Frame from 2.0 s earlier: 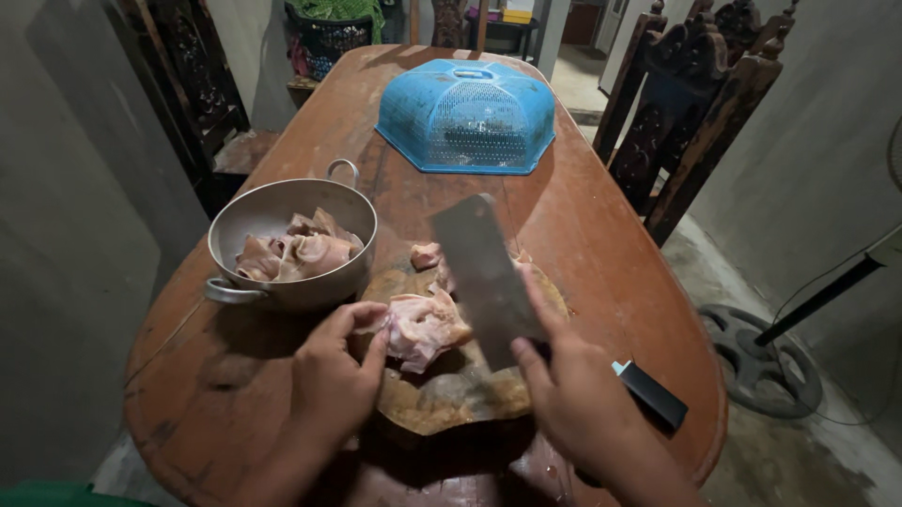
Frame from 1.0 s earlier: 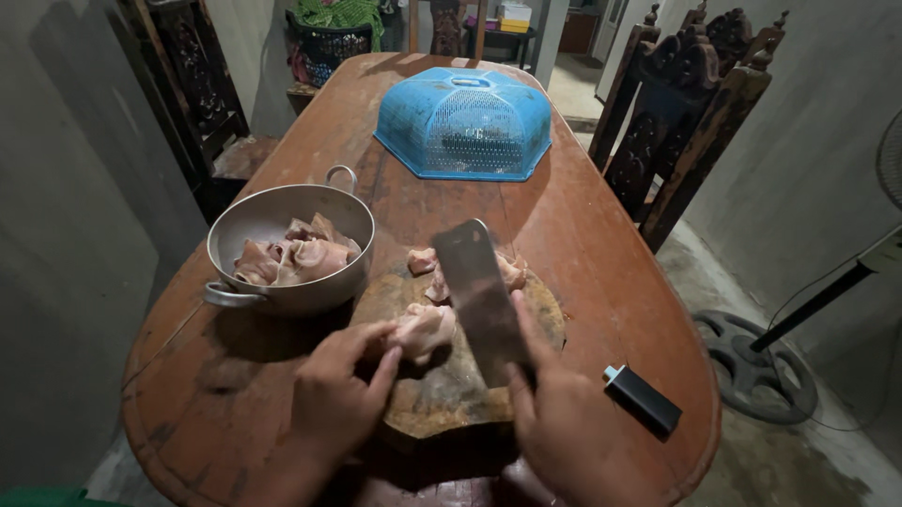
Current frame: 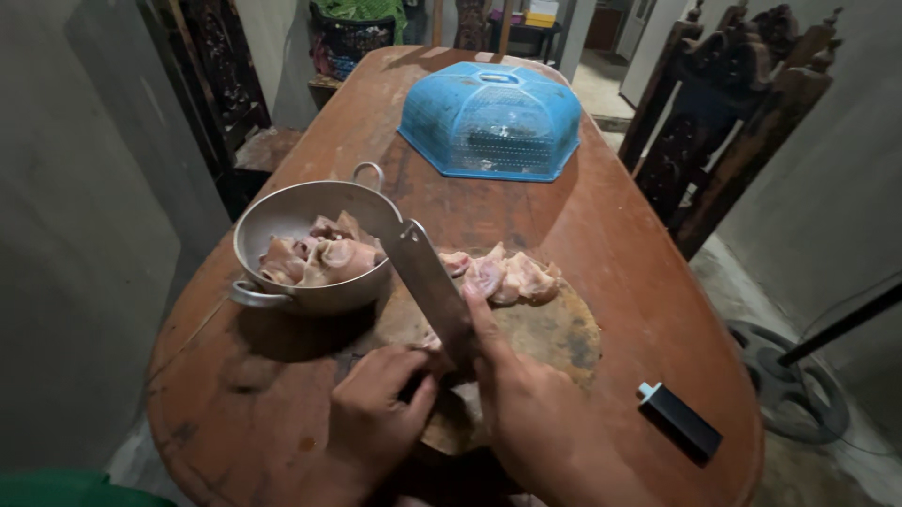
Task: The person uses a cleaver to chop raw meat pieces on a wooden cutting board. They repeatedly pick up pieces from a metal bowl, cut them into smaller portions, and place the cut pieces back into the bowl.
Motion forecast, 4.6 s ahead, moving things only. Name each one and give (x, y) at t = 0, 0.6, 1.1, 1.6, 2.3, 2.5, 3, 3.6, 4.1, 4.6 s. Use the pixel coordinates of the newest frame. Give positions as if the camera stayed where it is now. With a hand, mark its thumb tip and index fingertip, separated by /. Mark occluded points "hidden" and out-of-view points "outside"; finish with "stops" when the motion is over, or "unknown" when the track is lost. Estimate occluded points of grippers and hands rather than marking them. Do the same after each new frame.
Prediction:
steel cleaver: (427, 289) (479, 376) (419, 308) (465, 357) (426, 317) (451, 347) (445, 346) (466, 368) (426, 322) (470, 372)
raw chicken piece with pale skin: (430, 346) (456, 330) (455, 316) (460, 322) (464, 319) (466, 326) (460, 323) (458, 327) (460, 313) (460, 320)
left hand: (430, 376)/(424, 355) (426, 375)/(421, 348) (431, 381)/(421, 357) (433, 378)/(423, 356) (432, 373)/(422, 361) (433, 375)/(422, 366) (431, 371)/(418, 362) (427, 370)/(414, 361) (436, 370)/(431, 359) (393, 338)/(393, 343)
right hand: (481, 372)/(475, 285) (529, 481)/(532, 378) (507, 403)/(461, 300) (540, 476)/(513, 347) (513, 408)/(462, 308) (554, 442)/(491, 330) (538, 435)/(486, 332) (554, 438)/(492, 341) (512, 392)/(465, 302) (542, 430)/(508, 344)

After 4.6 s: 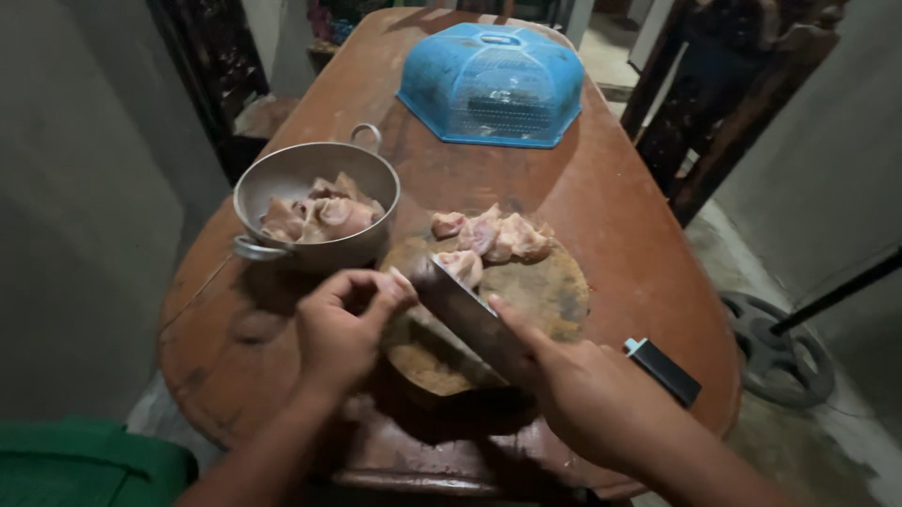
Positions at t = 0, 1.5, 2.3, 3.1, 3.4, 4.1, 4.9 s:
steel cleaver: (465, 315) (553, 258) (545, 260) (540, 263) (538, 262) (539, 263) (532, 263)
raw chicken piece with pale skin: (457, 269) (458, 282) (457, 301) (442, 309) (437, 293) (439, 312) (440, 315)
left hand: (393, 284)/(393, 289) (435, 308)/(476, 276) (436, 278)/(432, 256) (426, 328)/(417, 309) (431, 335)/(413, 271) (430, 300)/(424, 305) (432, 334)/(422, 303)
right hand: (531, 368)/(502, 291) (574, 317)/(598, 249) (564, 319)/(587, 251) (568, 334)/(582, 253) (565, 328)/(580, 252) (565, 326)/(578, 250) (560, 329)/(572, 253)

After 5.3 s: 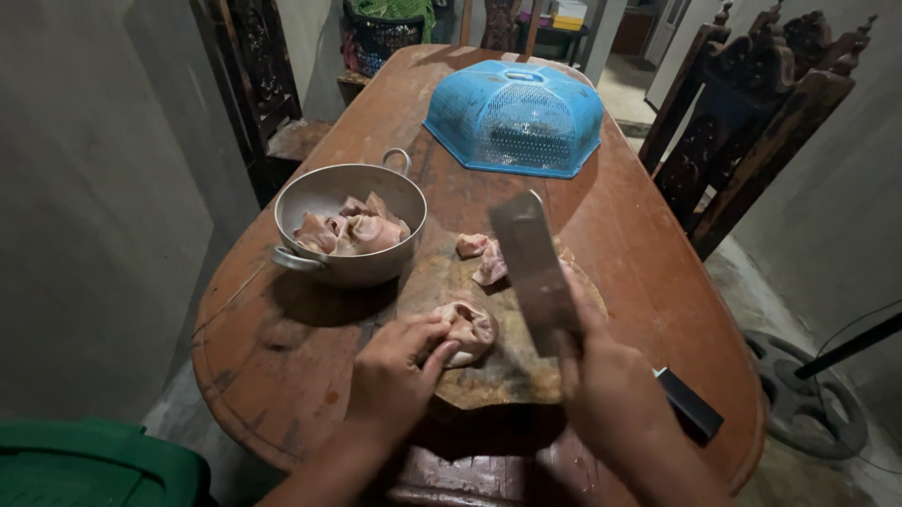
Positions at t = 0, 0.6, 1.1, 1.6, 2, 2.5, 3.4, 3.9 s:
steel cleaver: (533, 270) (458, 279) (463, 278) (492, 338) (470, 306) (448, 272) (436, 263) (490, 332)
raw chicken piece with pale skin: (464, 331) (450, 334) (453, 338) (448, 347) (455, 345) stops
left hand: (452, 345)/(443, 327) (447, 348)/(441, 329) (452, 357)/(440, 324) (466, 358)/(444, 317) (451, 341)/(443, 322) (454, 344)/(447, 328) (449, 338)/(444, 326) (455, 334)/(445, 321)
right hand: (557, 335)/(573, 263) (494, 338)/(496, 266) (502, 338)/(504, 269) (567, 407)/(534, 329) (537, 378)/(512, 298) (511, 346)/(486, 268) (491, 336)/(473, 262) (556, 399)/(529, 319)

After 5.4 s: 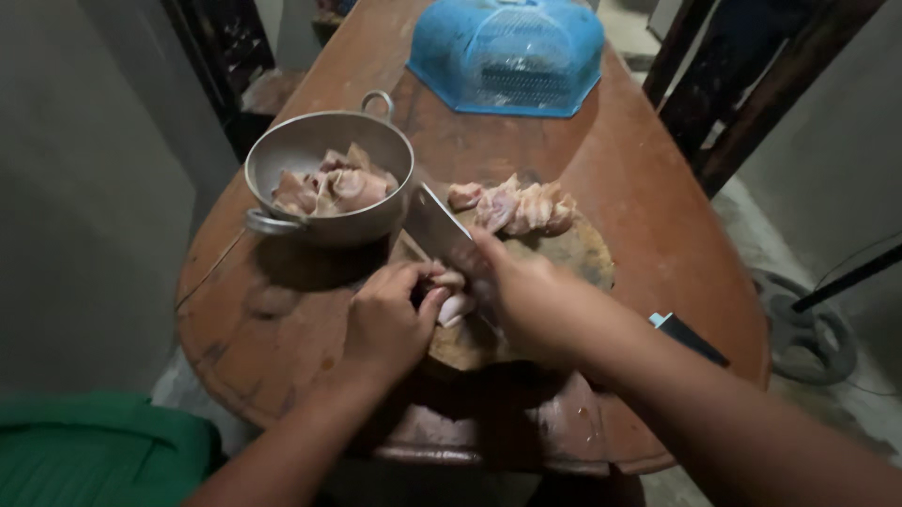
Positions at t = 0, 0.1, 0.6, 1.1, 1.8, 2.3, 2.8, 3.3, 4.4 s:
steel cleaver: (444, 242) (476, 273) (449, 251) (499, 276) (569, 281) stops
raw chicken piece with pale skin: (450, 296) (450, 294) (452, 293) (462, 279) (476, 259) (476, 259) (476, 259) (476, 259) (455, 292)
small raw chicken piece: hidden hidden hidden (433, 273) (427, 265) (413, 267) (428, 241) (467, 199) (461, 201)
left hand: (442, 291)/(435, 269) (442, 288)/(434, 269) (443, 296)/(440, 278) (418, 265)/(408, 250) (442, 284)/(407, 259) (424, 280)/(408, 239) (432, 230)/(420, 244) (464, 214)/(461, 174) (449, 315)/(452, 269)
right hand: (496, 301)/(480, 231) (529, 326)/(511, 262) (503, 314)/(489, 238) (554, 333)/(525, 256) (622, 320)/(606, 268) (632, 339)/(603, 260) (645, 338)/(606, 262) (644, 335)/(607, 259) (627, 330)/(612, 265)

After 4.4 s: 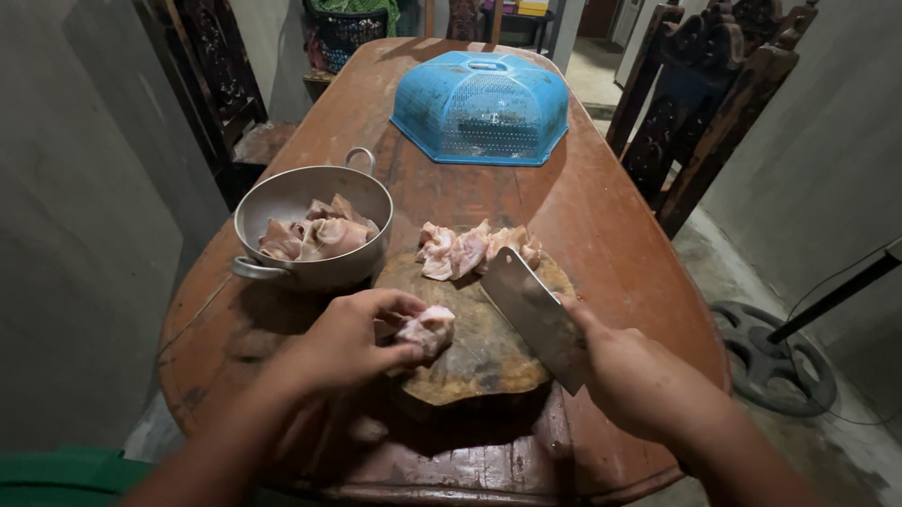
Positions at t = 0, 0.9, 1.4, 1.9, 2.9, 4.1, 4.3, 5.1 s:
steel cleaver: (536, 315) (438, 302) (463, 343) (439, 313) (438, 317) (532, 277) (522, 310) (531, 307)
raw chicken piece with pale skin: (427, 331) (416, 341) (417, 344) (417, 336) (413, 336) (413, 335) (416, 335) (487, 333)
left hand: (421, 354)/(424, 309) (412, 356)/(397, 327) (417, 344)/(411, 326) (422, 347)/(412, 324) (421, 348)/(411, 323) (427, 354)/(412, 315) (425, 357)/(420, 316) (487, 348)/(486, 320)
right hand: (587, 362)/(572, 301) (502, 375)/(488, 299) (549, 409)/(520, 359) (489, 366)/(497, 348) (478, 364)/(488, 341) (570, 322)/(575, 313) (566, 341)/(568, 326) (578, 340)/(588, 338)

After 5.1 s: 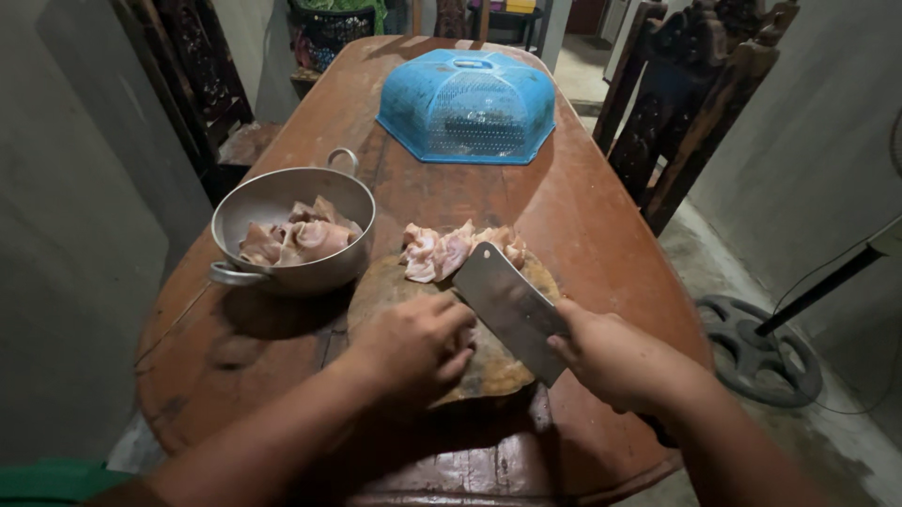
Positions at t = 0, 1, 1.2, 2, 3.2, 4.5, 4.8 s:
steel cleaver: (509, 310) (433, 338) (435, 341) (412, 341) (386, 344) (432, 280) (436, 284)
raw chicken piece with pale skin: (462, 338) hidden hidden (475, 293) stops
small raw chicken chunk: hidden hidden (541, 286) (509, 300) stops
large raw chicken piece: (318, 239) (318, 239) (318, 239) (318, 239) (317, 247) (367, 310) (361, 291)
left hand: (465, 353)/(465, 324) (511, 295)/(523, 272) (520, 297)/(550, 271) (316, 289)/(319, 265) (302, 273)/(309, 237) (348, 339)/(350, 269) (361, 354)/(346, 262)
right hand: (556, 343)/(566, 340) (456, 368)/(467, 343) (456, 369)/(470, 344) (460, 371)/(474, 342) (434, 367)/(446, 333) (468, 319)/(493, 330) (467, 317)/(487, 328)

